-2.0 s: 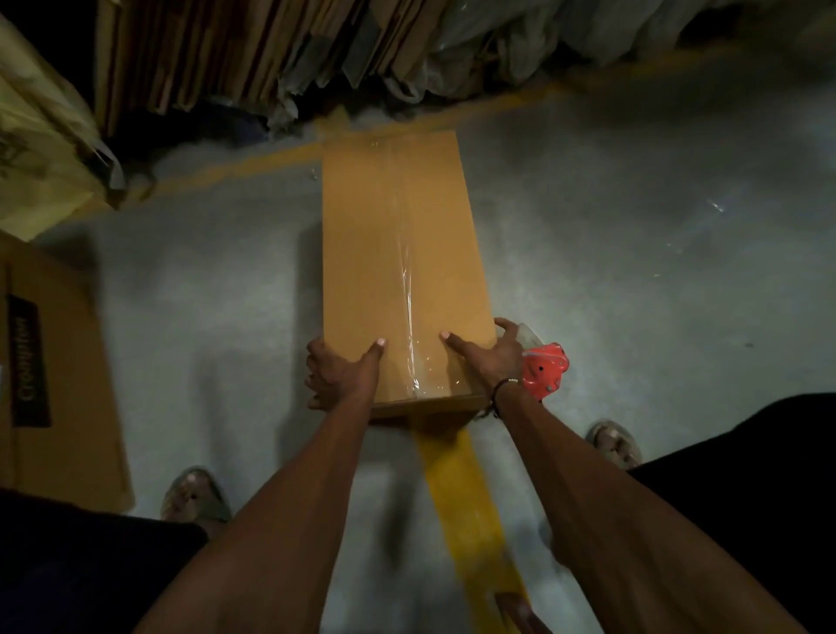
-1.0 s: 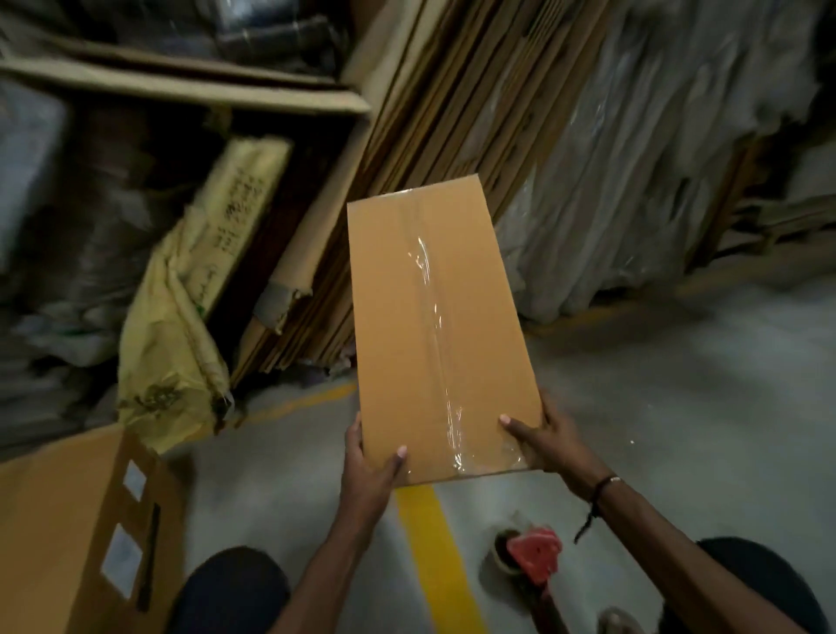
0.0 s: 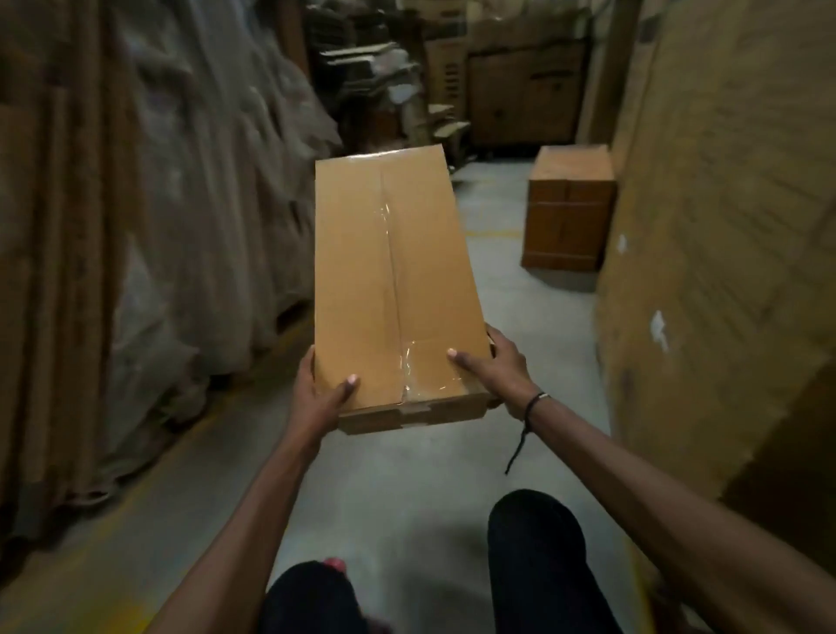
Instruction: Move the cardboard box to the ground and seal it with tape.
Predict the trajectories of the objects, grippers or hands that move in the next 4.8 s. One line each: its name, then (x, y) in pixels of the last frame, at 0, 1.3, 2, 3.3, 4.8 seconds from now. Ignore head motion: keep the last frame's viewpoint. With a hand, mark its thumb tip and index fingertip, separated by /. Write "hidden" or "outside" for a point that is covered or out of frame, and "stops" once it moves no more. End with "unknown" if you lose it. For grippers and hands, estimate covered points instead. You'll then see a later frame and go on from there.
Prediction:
long taped cardboard box: (396, 288) (542, 397) stops
left hand: (358, 376)/(314, 346) (502, 392)/(482, 384) (157, 407)/(144, 411) unknown
right hand: (449, 347)/(470, 325) (563, 406)/(590, 400) (288, 348)/(313, 334) unknown

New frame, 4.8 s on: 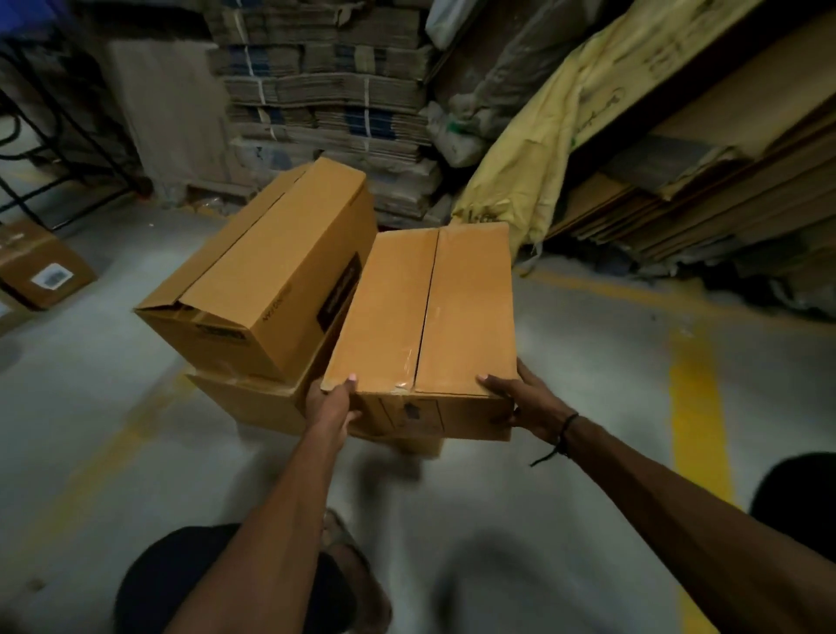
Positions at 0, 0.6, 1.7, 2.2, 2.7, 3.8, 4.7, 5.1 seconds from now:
cardboard box with white labels: (428, 320) (740, 386) (709, 429) (698, 428) (709, 424) stops
red tape dispenser with clear tape roll: outside outside outside outside outside outside outside (796, 322)
left hand: (354, 381)/(333, 379) (601, 421)/(567, 408) (700, 488)/(613, 431) (633, 441)/(603, 377) (625, 422)/(617, 363) (810, 529)/(817, 497) (721, 368)/(744, 390) (723, 338)/(726, 348)
right hand: (481, 378)/(499, 358) (817, 502)/(829, 476) (740, 473)/(808, 478) (770, 455)/(820, 432) (805, 459)/outside outside outside outside/(814, 373)

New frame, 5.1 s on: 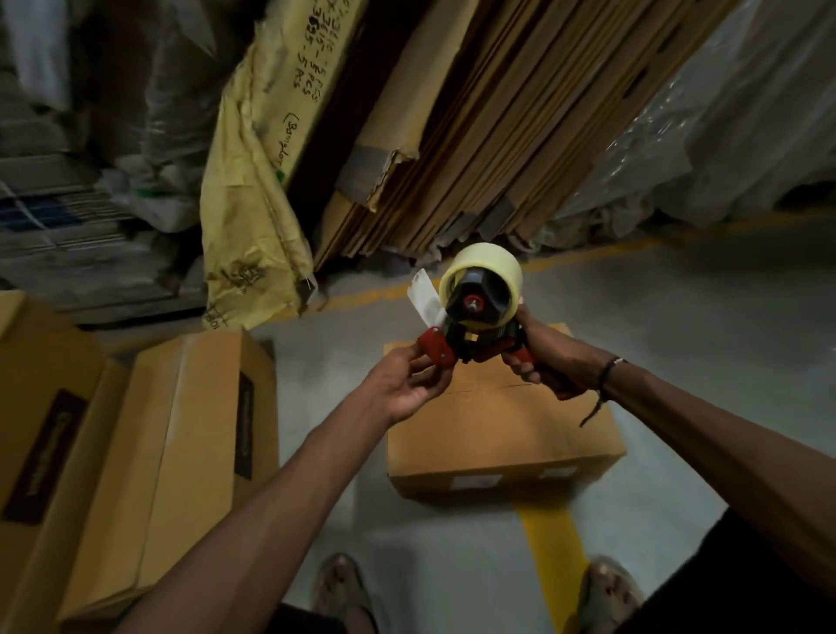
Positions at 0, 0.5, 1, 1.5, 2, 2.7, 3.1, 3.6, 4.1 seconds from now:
red tape dispenser with clear tape roll: (475, 311) (475, 297) (448, 318) (434, 349) (447, 349) (424, 365) (442, 364) (441, 342) (433, 359)
left hand: (433, 348)/(442, 353) (422, 341)/(433, 346) (415, 359)/(419, 353) (393, 374)/(398, 372) (422, 379)/(427, 373) (396, 399)/(398, 394) (327, 398)/(330, 401) (402, 372)/(415, 385) (396, 387)/(403, 388)
right hand: (517, 293)/(500, 357) (513, 284)/(506, 342) (479, 299)/(481, 355) (459, 332)/(467, 380) (470, 340)/(475, 379) (448, 344)/(460, 387) (470, 346)/(485, 386) (464, 337)/(465, 376) (456, 350)/(465, 386)

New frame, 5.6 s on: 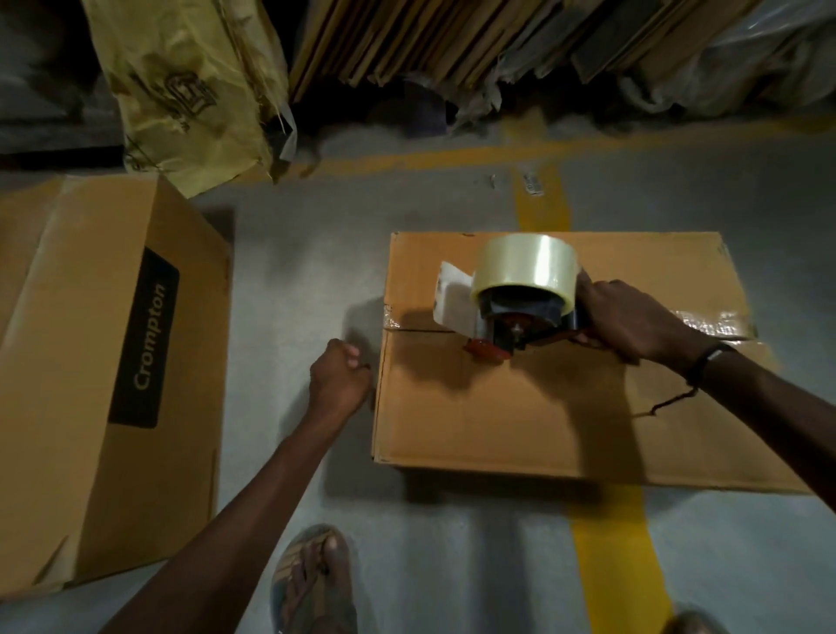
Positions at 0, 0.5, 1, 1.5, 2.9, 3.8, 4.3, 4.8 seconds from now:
red tape dispenser with clear tape roll: (520, 303) (502, 306) (627, 305) (612, 303) (789, 304) (799, 307) (799, 303) (786, 308)
left hand: (357, 367)/(358, 358) (403, 329)/(377, 296) (419, 327)/(392, 296) (647, 379)/(549, 327) (796, 388)/(672, 312) (824, 407)/(755, 309) outside/(728, 291) outside/(735, 300)
right hand: (572, 286)/(577, 311) (565, 264)/(575, 311) (682, 311)/(686, 280) (692, 266)/(688, 308) outside outside outside outside

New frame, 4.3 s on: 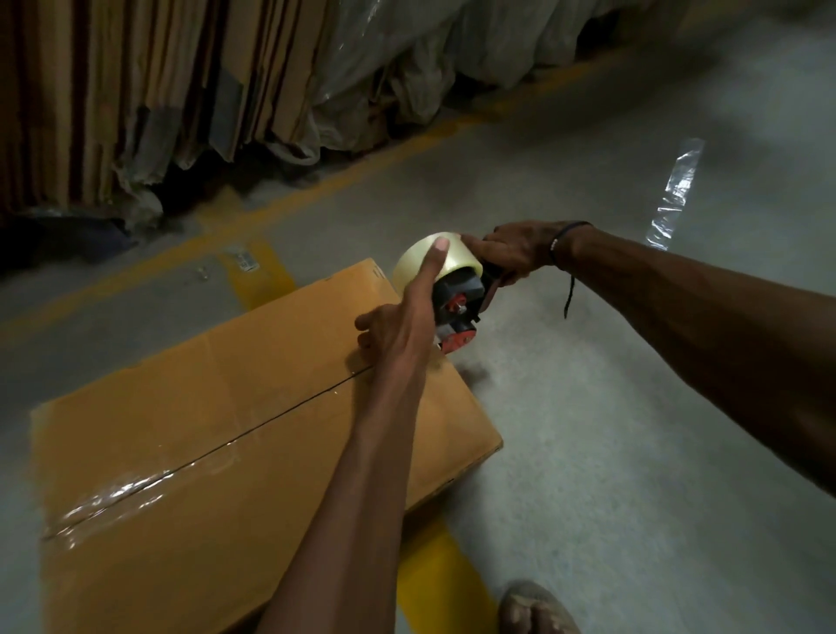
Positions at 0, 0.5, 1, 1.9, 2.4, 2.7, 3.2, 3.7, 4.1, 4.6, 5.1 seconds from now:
cardboard box with white labels: (248, 444) (248, 444) (248, 444) (248, 444) (248, 444) (248, 444) (248, 444) (248, 444) (248, 444) (248, 444) (251, 395)
red tape dispenser with clear tape roll: (447, 290) (445, 295) (442, 289) (501, 308) (494, 325) (503, 328) stops
left hand: (437, 241)/(381, 312) (429, 259)/(394, 315) (453, 239)/(392, 304) (442, 349)/(411, 322) (439, 373)/(413, 343) (424, 380)/(383, 334) (414, 394)/(357, 333) (301, 488)/(269, 405) (271, 521)/(226, 433) (288, 609)/(217, 473) (197, 507)/(200, 446)
right hand: (455, 240)/(491, 282) (458, 247)/(493, 277) (452, 245)/(492, 281) (525, 331)/(536, 353) (520, 359)/(529, 358) (426, 316)/(431, 299) (368, 323)/(414, 292) (294, 376)/(322, 321) (258, 426)/(242, 384) (327, 368)/(331, 307) (327, 310)/(333, 266)

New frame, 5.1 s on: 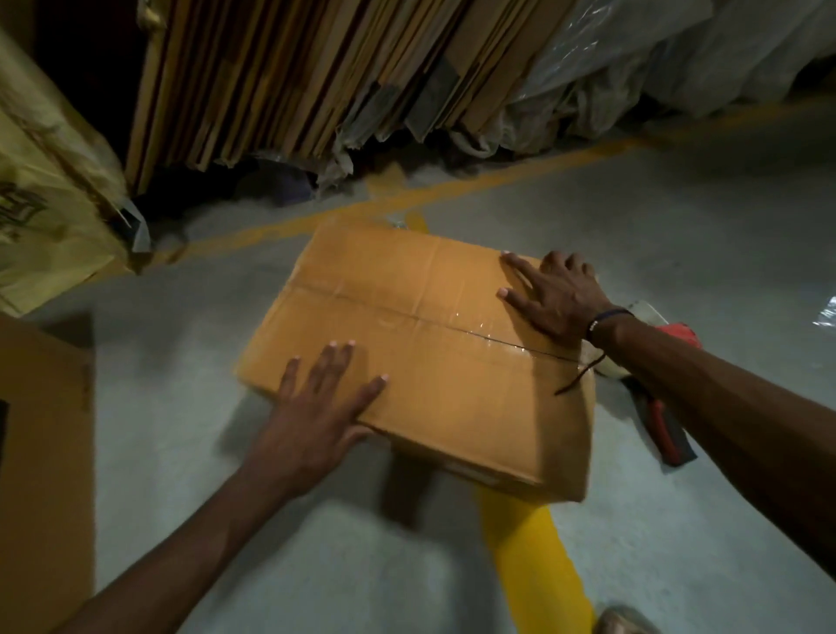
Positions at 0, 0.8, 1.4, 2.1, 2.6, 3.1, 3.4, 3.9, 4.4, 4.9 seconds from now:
cardboard box with white labels: (425, 346) (445, 310) (466, 299) stops
red tape dispenser with clear tape roll: (660, 353) (660, 353) (660, 353) (650, 343) (562, 263) (429, 312) (417, 312) (425, 336) (522, 369) (513, 379)
left hand: (372, 426)/(376, 377) (416, 364)/(364, 310) (421, 336)/(409, 288) (598, 336)/(591, 327) (477, 294)/(495, 307) (389, 344)/(409, 343) (380, 376)/(413, 358) (367, 387)/(374, 371) (350, 414)/(353, 418) (345, 413)/(353, 425)
right hand: (504, 290)/(511, 252) (530, 312)/(562, 281) (610, 309)/(623, 297) (676, 347)/(669, 391) (638, 237)/(604, 312) (490, 274)/(461, 335) (468, 274)/(452, 353) (461, 301)/(459, 358) (544, 374)/(557, 376) (541, 337)/(558, 388)

